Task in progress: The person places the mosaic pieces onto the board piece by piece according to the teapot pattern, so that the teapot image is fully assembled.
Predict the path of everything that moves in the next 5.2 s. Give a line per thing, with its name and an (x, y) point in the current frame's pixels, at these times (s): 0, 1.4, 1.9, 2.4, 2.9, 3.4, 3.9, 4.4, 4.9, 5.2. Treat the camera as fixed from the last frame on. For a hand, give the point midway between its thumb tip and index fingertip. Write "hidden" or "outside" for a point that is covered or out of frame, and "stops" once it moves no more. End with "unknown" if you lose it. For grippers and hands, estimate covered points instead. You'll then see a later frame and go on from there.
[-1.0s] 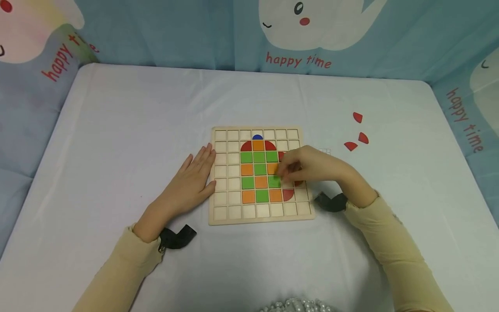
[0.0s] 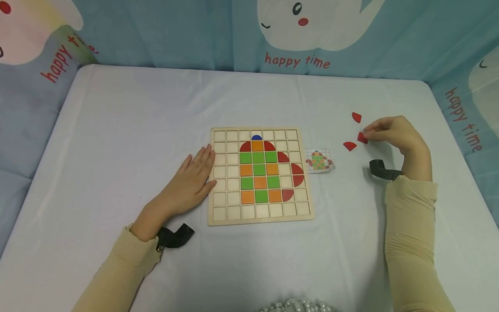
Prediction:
red quarter-circle mosaic piece: (362, 138) (353, 132) (329, 129) (281, 136) (232, 161) (216, 173) stops
right hand: (360, 132) (352, 133) (327, 129) (278, 135) (229, 160) (209, 171) (210, 171) (211, 168) (252, 153) (288, 146)

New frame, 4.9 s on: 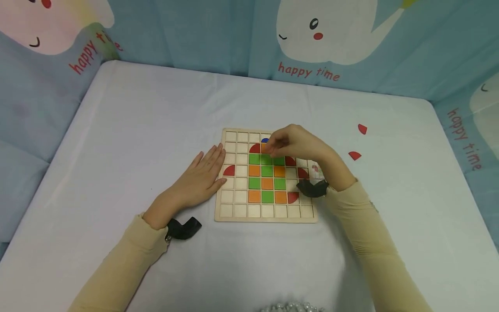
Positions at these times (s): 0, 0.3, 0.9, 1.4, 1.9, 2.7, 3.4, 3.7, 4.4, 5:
red quarter-circle mosaic piece: (355, 155) (355, 155) (355, 155) (353, 155) (353, 154) (355, 156) (357, 154) (353, 151) (330, 153) (278, 163)
right hand: (264, 154) (298, 150) (338, 151) (355, 153) (351, 154) (352, 158) (355, 155) (351, 151) (328, 152) (274, 161)

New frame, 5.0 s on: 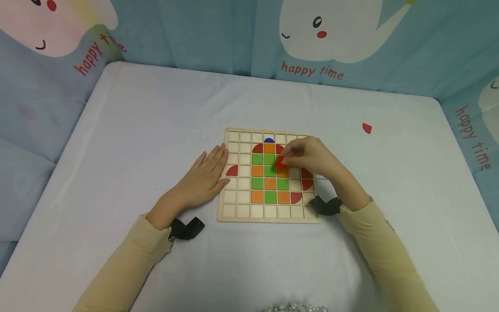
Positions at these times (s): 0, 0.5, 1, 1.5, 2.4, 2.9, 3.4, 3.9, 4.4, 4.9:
red quarter-circle mosaic piece: (281, 163) (250, 169) (246, 171) stops
red quarter-circle mosaic piece: (366, 128) (366, 128) (366, 128) (366, 128) hidden hidden (367, 128) (367, 128) (365, 124) (341, 114)
right hand: (277, 161) (244, 167) (241, 169) (246, 165) (336, 118) (364, 121) (369, 126) (367, 128) (365, 122) (343, 111)

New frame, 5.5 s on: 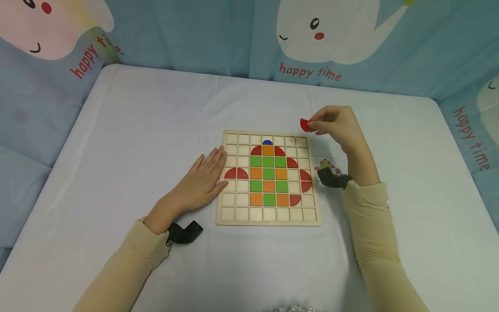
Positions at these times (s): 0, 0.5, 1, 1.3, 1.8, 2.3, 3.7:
red quarter-circle mosaic piece: (306, 125) (274, 146) (250, 176) (245, 182) (243, 186) stops
right hand: (307, 121) (274, 142) (249, 173) (244, 180) (241, 185) (241, 185) unknown

